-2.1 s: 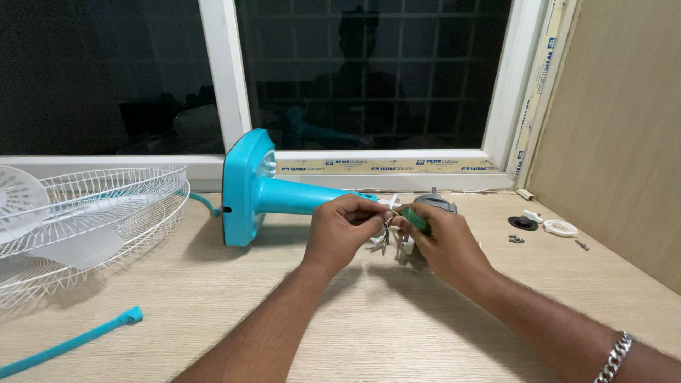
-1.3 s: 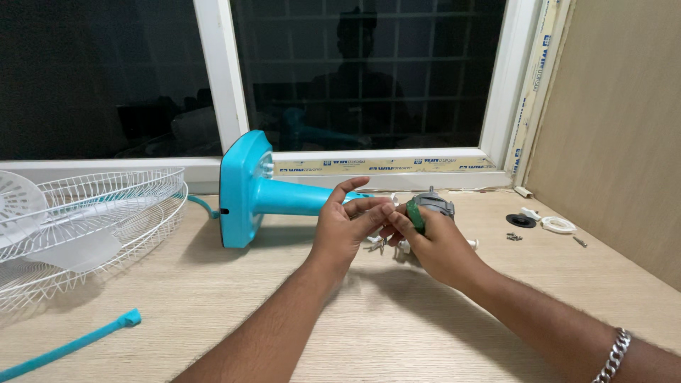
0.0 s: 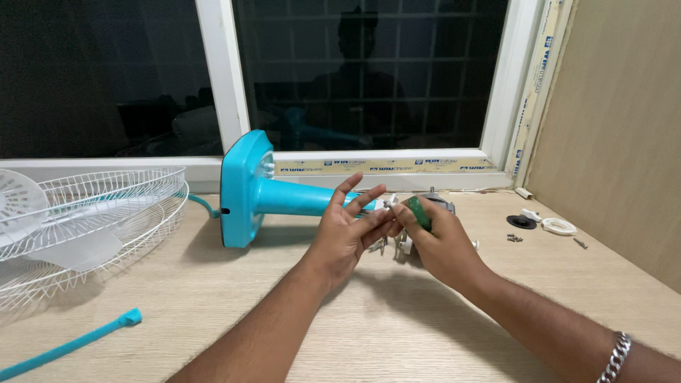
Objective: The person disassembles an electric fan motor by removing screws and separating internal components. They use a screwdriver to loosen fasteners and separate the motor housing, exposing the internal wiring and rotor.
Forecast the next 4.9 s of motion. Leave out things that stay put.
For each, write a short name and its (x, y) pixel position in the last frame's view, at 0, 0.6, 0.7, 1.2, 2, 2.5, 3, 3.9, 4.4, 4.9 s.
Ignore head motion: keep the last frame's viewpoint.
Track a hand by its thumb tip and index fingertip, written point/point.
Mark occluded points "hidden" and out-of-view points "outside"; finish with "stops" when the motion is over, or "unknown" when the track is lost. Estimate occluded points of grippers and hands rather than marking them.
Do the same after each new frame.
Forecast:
green-handled screwdriver: (419, 213) (418, 213) (420, 213) (411, 213) (422, 207) (417, 212) (410, 214) (429, 204) (430, 207) (478, 177)
left hand: (383, 205)/(362, 171) (378, 205)/(366, 186) (381, 204)/(366, 184) (371, 200)/(351, 190) (384, 207)/(369, 186) (373, 198)/(361, 187) (381, 205)/(380, 198) (390, 211)/(390, 203) (392, 212)/(392, 205) (366, 199)/(364, 209)
right hand: (398, 208)/(392, 222) (399, 210)/(393, 225) (400, 211)/(394, 223) (398, 220)/(398, 210) (404, 207)/(391, 216) (401, 212)/(402, 236) (396, 220)/(395, 236) (407, 211)/(401, 195) (406, 215)/(404, 208) (459, 185)/(464, 182)

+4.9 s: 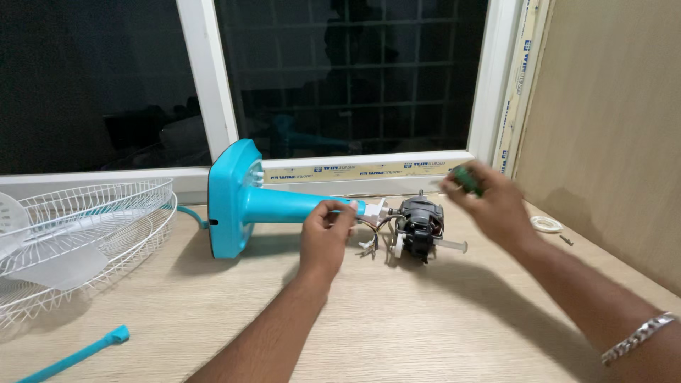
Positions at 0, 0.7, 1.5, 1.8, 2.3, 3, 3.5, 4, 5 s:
green-handled screwdriver: (464, 179) (546, 221) (440, 199) (418, 219) (425, 216) (464, 205) (457, 211) (458, 206) (451, 200)
turquoise fan base with neck: (255, 204) (262, 199) (251, 202) (254, 199) (240, 202) (232, 205) stops
fan motor with gearbox: (419, 226) (419, 226) (410, 229) (399, 231) (402, 229) (404, 228) (401, 231) (404, 227) (381, 229)
left hand: (355, 204)/(354, 214) (304, 199)/(298, 217) (270, 200)/(280, 207) (265, 205)/(268, 215) (251, 211)/(200, 209) (373, 242)/(352, 220) (360, 247)/(355, 214) (419, 276)/(399, 208) (392, 270)/(368, 206)
right hand: (445, 187)/(451, 185) (540, 243)/(545, 239) (410, 231)/(438, 211) (407, 248)/(419, 211) (411, 233)/(426, 224) (450, 210)/(454, 222) (443, 222)/(450, 235) (445, 218)/(441, 213) (438, 198)/(427, 211)

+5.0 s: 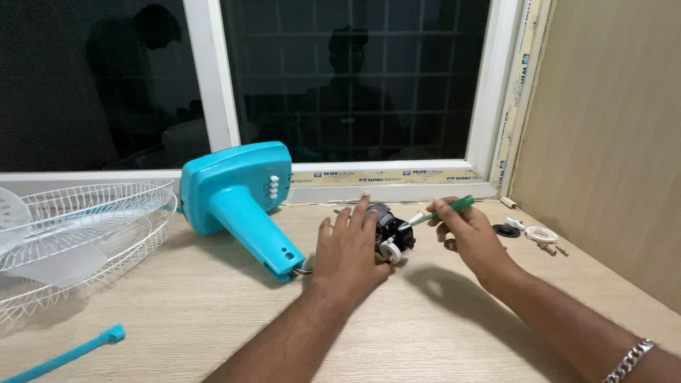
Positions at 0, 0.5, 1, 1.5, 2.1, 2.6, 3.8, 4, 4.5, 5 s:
green-handled screwdriver: (453, 206) (447, 223) (446, 222) (434, 234) (449, 225) (446, 198) (423, 212) (424, 208) stops
left hand: (393, 274)/(371, 210) (381, 264)/(379, 207) (392, 259)/(369, 208) (386, 276)/(382, 213) (377, 258)/(375, 210) (389, 255)/(379, 205) (392, 255)/(381, 206) (399, 256)/(378, 205) (391, 254)/(375, 203) (386, 259)/(390, 211)
right hand: (440, 204)/(428, 217) (424, 218)/(431, 216) (424, 222)/(425, 221) (401, 244)/(416, 232) (434, 216)/(429, 216) (429, 207)/(427, 201) (407, 223)/(421, 196) (412, 216)/(409, 187) (407, 214)/(400, 191) (411, 213)/(410, 188)

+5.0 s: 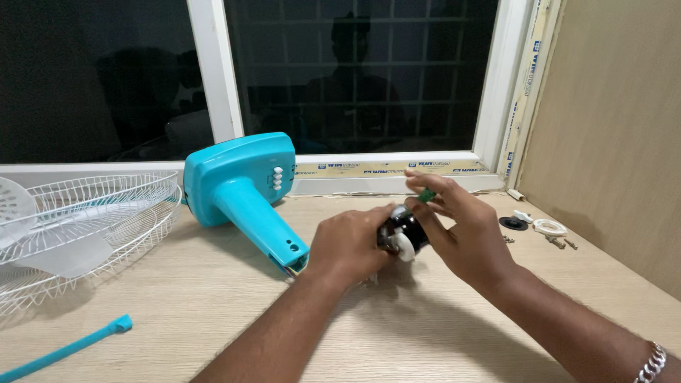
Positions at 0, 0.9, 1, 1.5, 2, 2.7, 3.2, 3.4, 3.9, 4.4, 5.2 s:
green-handled screwdriver: (426, 196) (412, 207) (417, 203) (417, 204) (413, 205) (403, 212) (425, 201) (432, 201) (429, 209) (427, 210) (432, 207)
left hand: (389, 253)/(394, 205) (393, 254)/(384, 202) (396, 254)/(380, 202) (400, 251)/(379, 201) (398, 253)/(379, 202) (391, 253)/(382, 202) (389, 254)/(386, 202) (388, 253)/(382, 203) stops
right hand: (414, 206)/(414, 180) (412, 218)/(418, 199) (413, 217)/(418, 194) (411, 218)/(409, 197) (418, 218)/(412, 198) (407, 220)/(408, 202) (420, 210)/(429, 188) (428, 207)/(439, 190) (421, 213)/(444, 203) stops

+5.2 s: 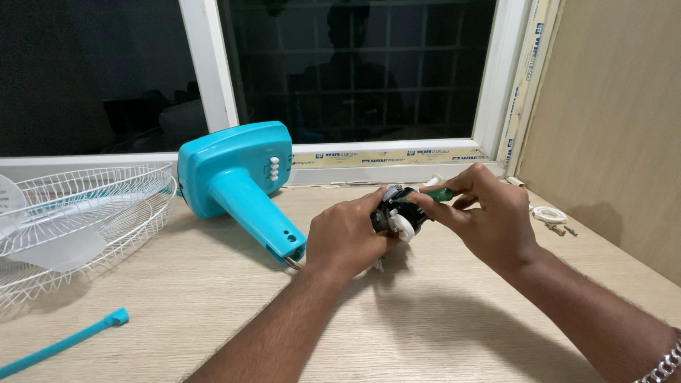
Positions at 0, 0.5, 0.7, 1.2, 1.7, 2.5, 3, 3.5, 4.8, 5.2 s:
green-handled screwdriver: (435, 195) (436, 195) (435, 192) (426, 194) (420, 192) (423, 192) (416, 176) (417, 185) (402, 184) (395, 182)
fan motor with gearbox: (397, 213) (397, 213) (397, 214) (398, 214) (399, 214) (395, 214) (395, 212) (395, 212) (402, 224) (404, 225)
left hand: (397, 241)/(380, 191) (397, 243)/(382, 190) (398, 243)/(382, 190) (392, 243)/(384, 191) (394, 243)/(385, 191) (393, 241)/(387, 189) (401, 244)/(386, 192) (400, 239)/(388, 188) (397, 241)/(393, 201) (399, 245)/(377, 228)
right hand: (422, 201)/(449, 194) (421, 201)/(449, 192) (421, 199)/(438, 183) (418, 202)/(419, 179) (417, 202)/(415, 176) (410, 202)/(409, 169) (402, 183)/(404, 159) (403, 195)/(404, 164) (398, 215)/(409, 205) (406, 216)/(415, 209)

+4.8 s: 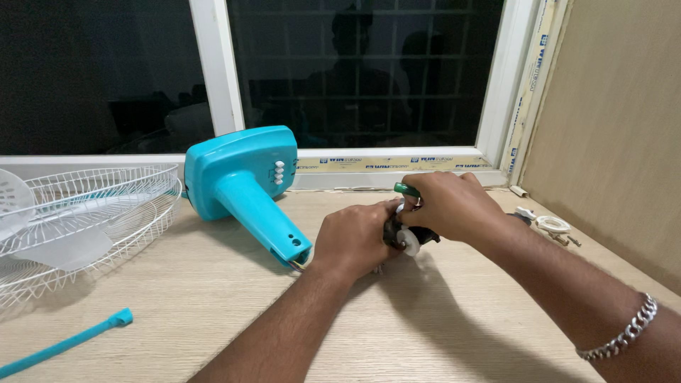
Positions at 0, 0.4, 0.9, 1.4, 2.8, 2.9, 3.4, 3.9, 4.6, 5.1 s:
green-handled screwdriver: (406, 190) (400, 188) (396, 188) (401, 174) (446, 189) (445, 193) (442, 193) (439, 194) (438, 196) (430, 193)
fan motor with gearbox: (405, 230) (407, 231) (408, 229) (404, 228) (398, 217) stops
left hand: (400, 246)/(397, 206) (403, 251)/(381, 233) (404, 250)/(389, 221) (388, 236)/(396, 204) (402, 247)/(385, 195) stops
right hand: (402, 220)/(413, 211) (410, 222)/(419, 215) (415, 218)/(422, 210) (395, 206)/(413, 197) (425, 198)/(436, 185) (423, 199)/(436, 186) (418, 202)/(433, 188) (418, 205)/(429, 190) (417, 205)/(428, 190) (415, 202)/(429, 179)

